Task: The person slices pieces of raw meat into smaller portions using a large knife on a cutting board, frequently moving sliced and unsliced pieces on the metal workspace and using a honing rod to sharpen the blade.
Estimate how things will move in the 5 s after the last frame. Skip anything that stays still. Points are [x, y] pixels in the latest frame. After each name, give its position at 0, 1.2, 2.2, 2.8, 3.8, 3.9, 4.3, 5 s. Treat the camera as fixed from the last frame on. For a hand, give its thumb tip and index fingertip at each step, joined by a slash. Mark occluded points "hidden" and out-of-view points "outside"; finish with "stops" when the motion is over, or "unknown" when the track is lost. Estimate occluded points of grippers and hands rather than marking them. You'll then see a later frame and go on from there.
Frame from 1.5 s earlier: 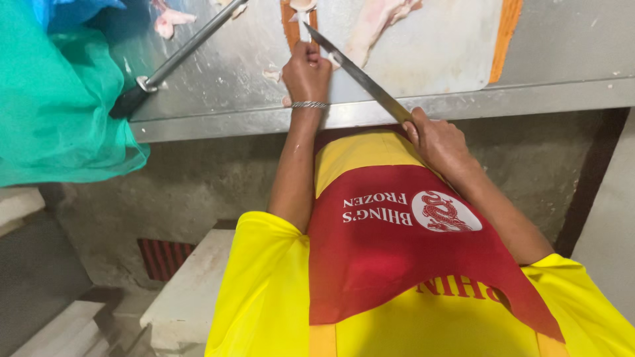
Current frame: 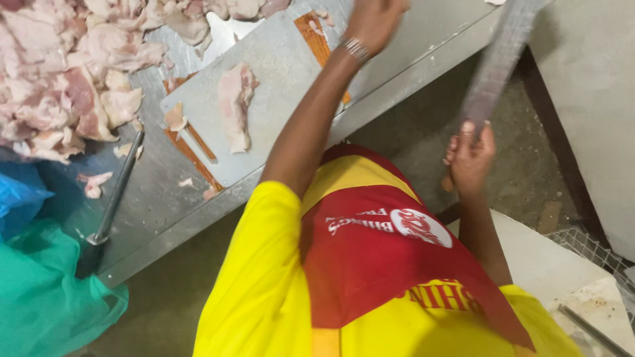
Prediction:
large knife: [493, 69] [276, 102] [230, 106] [270, 106] [227, 19] [231, 16] [236, 14] [247, 14]
long pale pink meat strip: [236, 104] [254, 102] [244, 107] [239, 98] hidden hidden hidden hidden
large red and white meat slab: hidden hidden hidden hidden hidden hidden [136, 48] [155, 59]
left hand: [402, 2]/[393, 9] [245, 128]/[228, 126] [249, 139]/[229, 133] [246, 140]/[224, 135] [120, 19]/[105, 30] [116, 14]/[108, 26] [92, 21]/[113, 32] [97, 47]/[125, 65]
right hand: [465, 126]/[466, 122] [326, 121]/[328, 111] [260, 118]/[256, 108] [324, 127]/[331, 122] [274, 56]/[294, 63] [276, 55]/[297, 61] [280, 54]/[296, 55] [274, 56]/[286, 65]

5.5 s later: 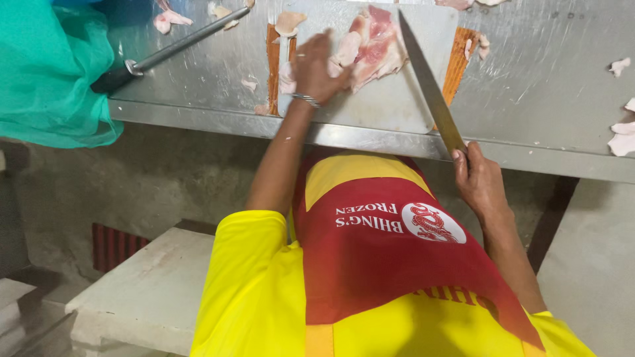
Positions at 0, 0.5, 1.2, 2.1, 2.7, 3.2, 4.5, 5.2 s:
large knife: [432, 87] [374, 35] [432, 104] [423, 110] [365, 56] [403, 88] [383, 102] [408, 107]
large red and white meat slab: [369, 48] [365, 47] [380, 52] [367, 58] [376, 56] [382, 66] [402, 65] [406, 55]
narrow pale fat piece: hidden hidden hidden hidden hidden hidden [344, 72] [290, 57]
left hand: [350, 71]/[329, 32] [361, 77]/[357, 47] [361, 71]/[353, 36] [366, 72]/[350, 38] [354, 74]/[346, 45] [356, 71]/[346, 41] [343, 80]/[336, 65] [296, 64]/[288, 70]
right hand: [457, 150]/[465, 152] [395, 74]/[400, 59] [461, 176]/[473, 175] [447, 162]/[460, 162] [379, 89]/[387, 82] [431, 141]/[444, 137] [417, 153]/[429, 148] [457, 143]/[471, 138]

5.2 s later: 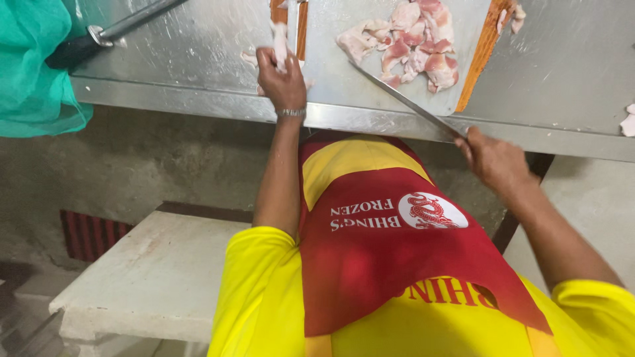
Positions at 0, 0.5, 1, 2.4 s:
large knife: [409, 101] [466, 76] [550, 39] [377, 58]
narrow pale fat piece: [281, 46] [285, 70] hidden hidden
right hand: [460, 142]/[474, 136] outside [511, 109]/[503, 125] [419, 117]/[429, 106]

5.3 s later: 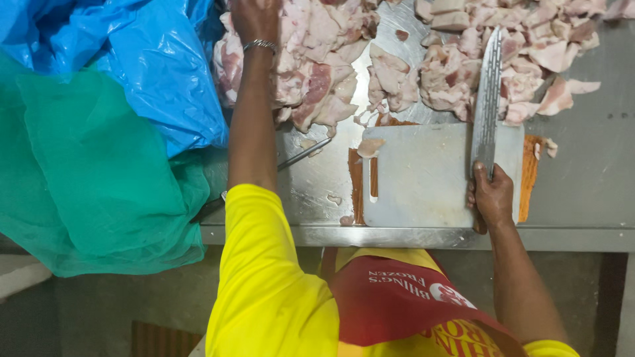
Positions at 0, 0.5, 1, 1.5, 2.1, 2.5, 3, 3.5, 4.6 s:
large knife: [487, 109] [485, 159] [432, 183] [461, 225] [416, 209] [482, 147] [453, 162] [468, 162] [411, 194]
pink fatty meat strip: hidden [384, 163] [414, 211] [414, 221] [404, 223] [406, 205] [442, 196] stops
triangular pink meat chunk: hidden hidden hidden [465, 224] [468, 187] stops
thick pale skin-on meat strip: hidden hidden hidden hidden hidden hidden hidden [352, 121] [412, 205]
left hand: outside [397, 129]/[391, 107] [407, 207]/[396, 193] [409, 210]/[398, 198] [394, 211]/[388, 204] [404, 200]/[394, 188] [325, 130]/[308, 109] [340, 107]/[333, 105] [390, 217]/[387, 202]
right hand: [476, 163]/[475, 176] [478, 192]/[478, 202] [441, 203]/[445, 200] [500, 270]/[510, 267] [463, 258]/[469, 248] [511, 208]/[518, 212] [459, 215]/[464, 225] [470, 215]/[473, 222] [433, 225]/[439, 214]

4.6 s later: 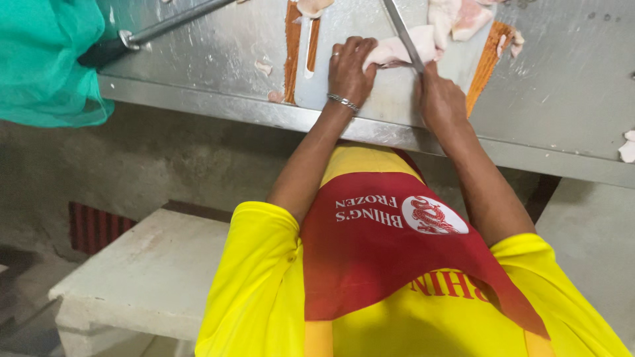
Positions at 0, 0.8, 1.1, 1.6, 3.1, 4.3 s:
large knife: [404, 35] [400, 65] [424, 33] [392, 70] [546, 109] [389, 87]
square white fat piece: hidden hidden hidden hidden [431, 47] [352, 51]
left hand: [371, 65]/[372, 41] [370, 61]/[361, 38] [363, 70]/[351, 33] [357, 58]/[350, 46] [420, 39]/outside [361, 53]/[356, 49]
right hand: [420, 80]/[430, 68] [425, 126]/[437, 116] [426, 81]/[436, 75] [423, 133]/[433, 129] [496, 172]/[494, 178] [435, 154]/[438, 146]

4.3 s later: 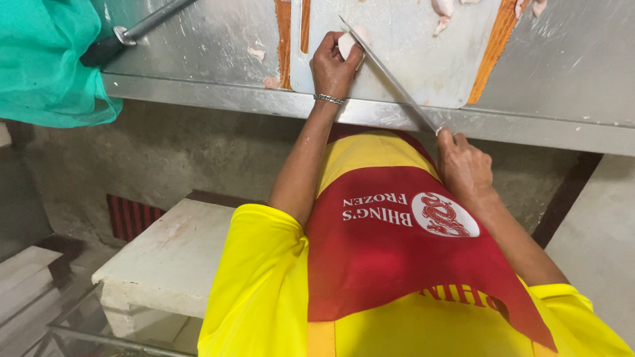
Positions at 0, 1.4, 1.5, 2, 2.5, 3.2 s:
large knife: [391, 77] [520, 85] [588, 117] outside [612, 144] [535, 109]
square white fat piece: [348, 44] [400, 36] [427, 31] [474, 2] hidden hidden
left hand: [358, 45]/[352, 41] [399, 34]/[393, 29] [424, 33]/[418, 27] [469, 11]/outside [392, 2]/outside outside
right hand: [443, 145]/[446, 137] [504, 162]/[510, 163] [548, 177]/[552, 180] [595, 217]/[587, 215] [570, 198]/[563, 197] [486, 136]/[485, 146]

